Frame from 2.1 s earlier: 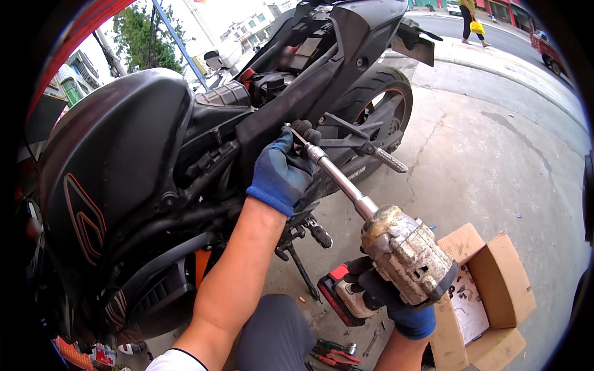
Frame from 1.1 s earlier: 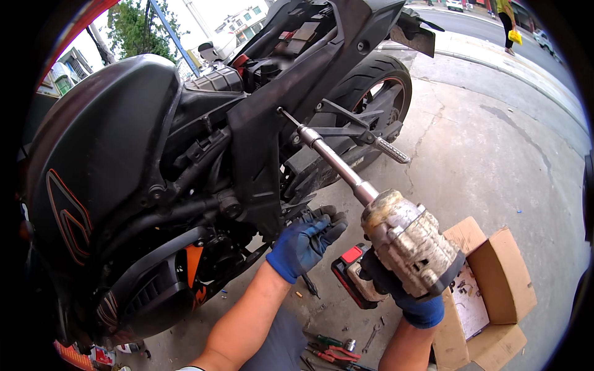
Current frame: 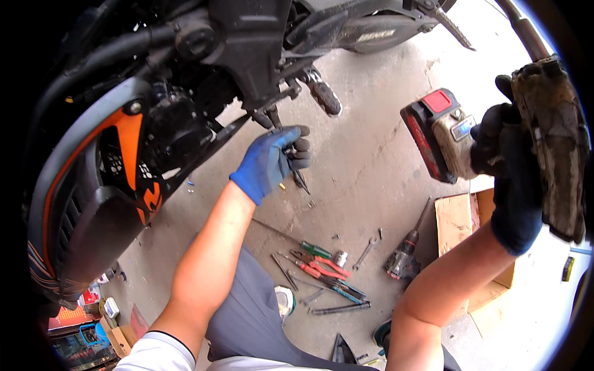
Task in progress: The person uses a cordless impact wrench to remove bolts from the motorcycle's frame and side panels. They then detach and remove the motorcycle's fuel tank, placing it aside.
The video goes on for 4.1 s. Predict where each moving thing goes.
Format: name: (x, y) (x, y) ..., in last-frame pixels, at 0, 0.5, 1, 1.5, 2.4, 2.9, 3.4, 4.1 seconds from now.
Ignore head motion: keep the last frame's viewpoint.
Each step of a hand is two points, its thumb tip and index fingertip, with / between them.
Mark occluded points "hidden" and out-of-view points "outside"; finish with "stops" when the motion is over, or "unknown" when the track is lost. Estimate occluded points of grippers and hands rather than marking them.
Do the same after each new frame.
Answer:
cordless impact wrench: (506, 144) (501, 172) (429, 242) (415, 247) (371, 242) (344, 231) (344, 231) (347, 226)
long chrome extension with screwdriver bit: (522, 26) (436, 121) (382, 170) (389, 181) (348, 187) (340, 176) stops
left hand: (293, 133)/(306, 132) (333, 196)/(330, 195) (356, 210)/(351, 204) (385, 202)/(379, 206) (340, 154)/(340, 162) (317, 150)/(329, 150) (266, 219)/(262, 224) (285, 279)/(287, 278)
right hand: (512, 135)/(506, 92) (547, 189)/(535, 120) (398, 247)/(409, 222) (393, 242)/(397, 229) (370, 228)/(366, 230) (374, 216)/(377, 218) (345, 266)/(346, 264) (380, 227)/(390, 226)

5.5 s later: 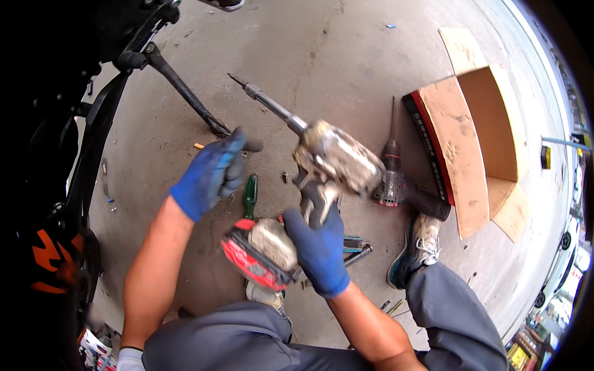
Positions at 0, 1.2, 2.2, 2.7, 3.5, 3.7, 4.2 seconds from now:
cordless impact wrench: (311, 195) (346, 212) (265, 241) (271, 245) (285, 238) (292, 230) (289, 220)
long chrome extension with screwdriver bit: (269, 103) (314, 182) stops
dark deep socket: (251, 146) hidden hidden hidden (226, 166) (235, 162) (223, 157)
left hand: (242, 132)/(250, 156) (243, 154)/(256, 156) (187, 133)/(201, 163) (170, 134)/(189, 139) (184, 135)/(202, 127) (190, 140)/(203, 130) (193, 147)/(209, 132)
right hand: (287, 212)/(299, 197) (341, 224)/(325, 199) (255, 260)/(255, 236) (255, 267)/(253, 242) (271, 251)/(258, 239) (279, 247)/(263, 228) (272, 240)/(262, 225)

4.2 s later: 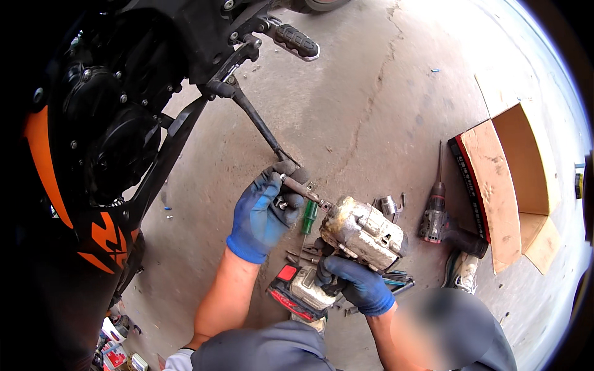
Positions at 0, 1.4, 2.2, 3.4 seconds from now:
cordless impact wrench: (351, 246) (272, 131) (266, 131) (276, 127)
dark deep socket: (298, 187) (232, 65) (227, 70) (237, 73)
left hand: (272, 176)/(287, 165) (234, 77)/(228, 69) (213, 65)/(203, 69) (214, 78)/(213, 79)
right hand: (332, 263)/(323, 250) (257, 130)/(249, 135) (250, 137)/(243, 136) (256, 137)/(250, 126)

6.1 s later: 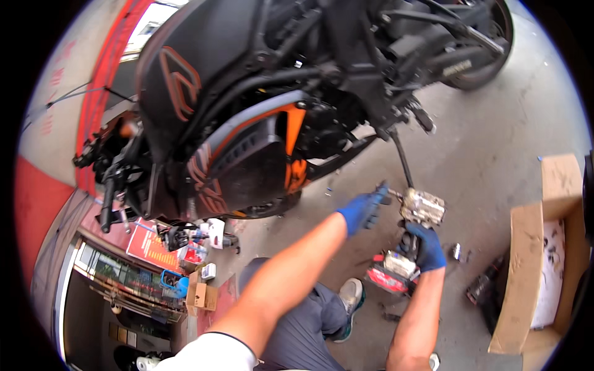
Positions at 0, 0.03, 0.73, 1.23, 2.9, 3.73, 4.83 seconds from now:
cordless impact wrench: (413, 232) (405, 224) (460, 217) (492, 217) hidden (61, 330) (82, 310)
long chrome extension with screwdriver bit: (427, 219) (427, 219) (427, 219) (424, 245) (48, 138) (49, 222) (52, 207)
left hand: (376, 181)/(379, 200) (371, 179)/(378, 198) (380, 233)/(373, 243) (431, 264)/(423, 258) (81, 123)/(66, 140) (155, 247)/(172, 249) (123, 219)/(131, 225)
right hand: (409, 220)/(404, 219) (401, 223)/(395, 221) (459, 210)/(451, 204) (486, 210)/(483, 203) unknown

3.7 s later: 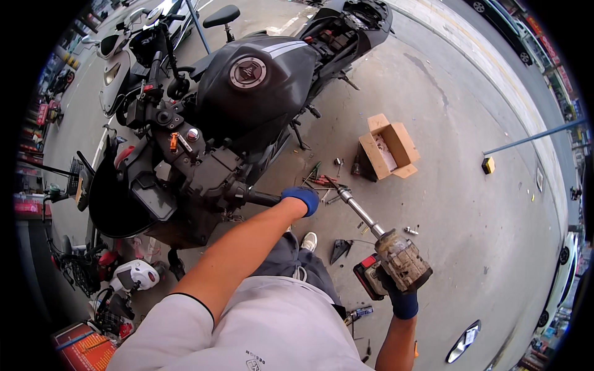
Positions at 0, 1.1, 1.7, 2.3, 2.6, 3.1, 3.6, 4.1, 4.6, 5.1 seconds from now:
cordless impact wrench: (397, 264) (353, 285) (342, 282) (323, 265) (285, 241) (275, 232) (275, 227) (271, 230) stops
long chrome extension with screwdriver bit: (357, 209) (309, 224) (311, 225) (295, 209) (266, 190) (263, 183) (261, 180) stops
left hand: (310, 204)/(308, 202) (277, 212)/(277, 215) (264, 159)/(276, 167) (266, 158)/(270, 164) (238, 152)/(244, 155) (236, 152)/(238, 154) (230, 134)/(230, 142) (227, 125)/(225, 136) (218, 129)/(219, 135) (216, 131)/(219, 138)
right hand: (380, 275)/(388, 262) (338, 289)/(340, 276) (342, 291)/(329, 265) (314, 274)/(320, 256) (282, 253)/(289, 238) (271, 245)/(279, 230) (269, 239)/(275, 224) (266, 241)/(271, 226) (262, 239)/(268, 221) (260, 242)/(268, 221)

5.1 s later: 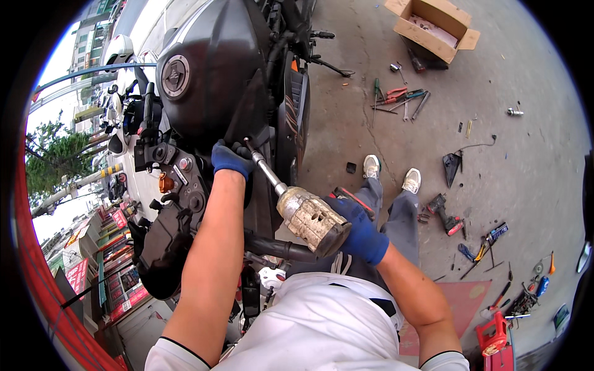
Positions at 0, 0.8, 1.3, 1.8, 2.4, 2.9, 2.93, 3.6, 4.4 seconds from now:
cordless impact wrench: (318, 218) (317, 218) (321, 217) (319, 220) (317, 224) (322, 220) (323, 219) (437, 106) outside
long chrome extension with screwdriver bit: (265, 169) (261, 170) (262, 170) (262, 170) (260, 171) (265, 171) (265, 169) (345, 81) outside
left hand: (220, 140)/(228, 144) (222, 130)/(242, 137) (227, 122)/(247, 136) (225, 120)/(248, 132) (226, 121)/(247, 129) (228, 120)/(250, 125) (228, 120)/(250, 125) (251, 144)/(260, 149) (249, 126)/(269, 104)
right hand: (314, 236)/(310, 206) (315, 232)/(309, 202) (317, 235)/(311, 202) (313, 233)/(311, 207) (312, 233)/(311, 206) (324, 223)/(318, 196) (324, 222)/(318, 196) (421, 132)/(409, 108) outside

